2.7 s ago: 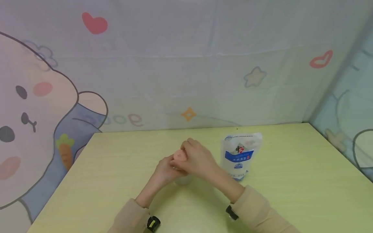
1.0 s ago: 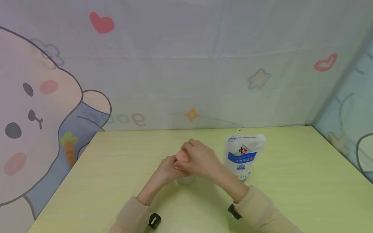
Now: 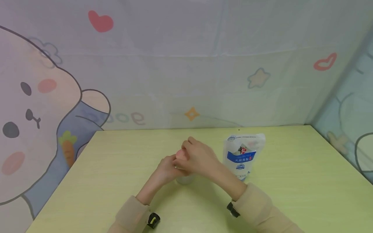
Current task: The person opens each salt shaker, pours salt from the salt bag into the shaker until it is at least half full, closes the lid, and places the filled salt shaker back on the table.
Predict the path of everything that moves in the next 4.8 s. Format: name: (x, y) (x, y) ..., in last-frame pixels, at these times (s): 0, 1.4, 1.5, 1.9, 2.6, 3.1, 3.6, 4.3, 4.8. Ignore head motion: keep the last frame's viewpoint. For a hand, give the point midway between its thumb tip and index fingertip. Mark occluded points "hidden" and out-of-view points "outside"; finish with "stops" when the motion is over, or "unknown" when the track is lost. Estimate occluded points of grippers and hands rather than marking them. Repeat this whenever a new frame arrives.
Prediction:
pink salt shaker lid: (182, 157) (181, 158) (181, 159) (181, 159) (181, 156) (184, 154) (192, 159) (207, 176) (210, 183)
right hand: (178, 155) (178, 157) (178, 158) (178, 160) (181, 156) (182, 152) (190, 155) (201, 169) (204, 178)

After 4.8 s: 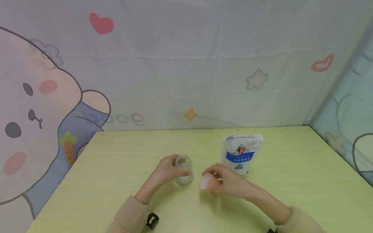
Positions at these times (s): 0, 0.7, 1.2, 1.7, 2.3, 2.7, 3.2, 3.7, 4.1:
pink salt shaker lid: (209, 183) (209, 191) (209, 195) (210, 196) stops
left hand: (187, 163) (187, 163) (187, 163) (186, 163) (187, 163) (186, 154) (220, 152) (230, 154) (231, 158)
right hand: (203, 178) (205, 186) (205, 190) (203, 190) (250, 168) (248, 163) (239, 165) (235, 167) (233, 168)

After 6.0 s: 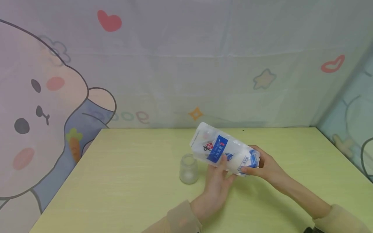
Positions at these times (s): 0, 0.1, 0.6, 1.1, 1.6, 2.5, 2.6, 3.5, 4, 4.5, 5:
white and blue salt bag: (224, 151) (224, 150) (223, 150) (221, 148) (220, 147) (217, 146) (217, 146) (216, 144) stops
left hand: (219, 150) (218, 149) (216, 147) (214, 146) (213, 145) (216, 145) (215, 145) stops
right hand: (238, 157) (238, 156) (237, 154) (236, 151) (235, 148) (232, 146) (232, 145) (232, 143) stops

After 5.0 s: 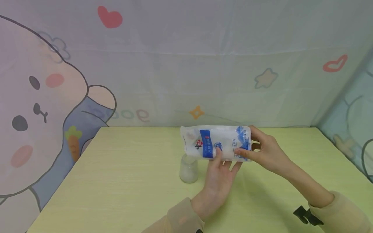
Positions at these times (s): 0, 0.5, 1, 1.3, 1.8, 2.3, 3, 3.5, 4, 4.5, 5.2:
right hand: (232, 141) (232, 141) (231, 140) (229, 138) (229, 137) (231, 138) (229, 138) (229, 137) stops

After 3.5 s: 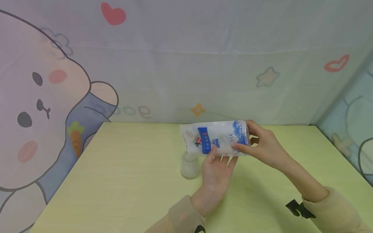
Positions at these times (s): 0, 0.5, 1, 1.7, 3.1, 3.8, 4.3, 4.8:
left hand: (213, 140) (213, 139) (212, 140) (210, 139) (207, 140) (208, 140) (211, 140) (218, 146)

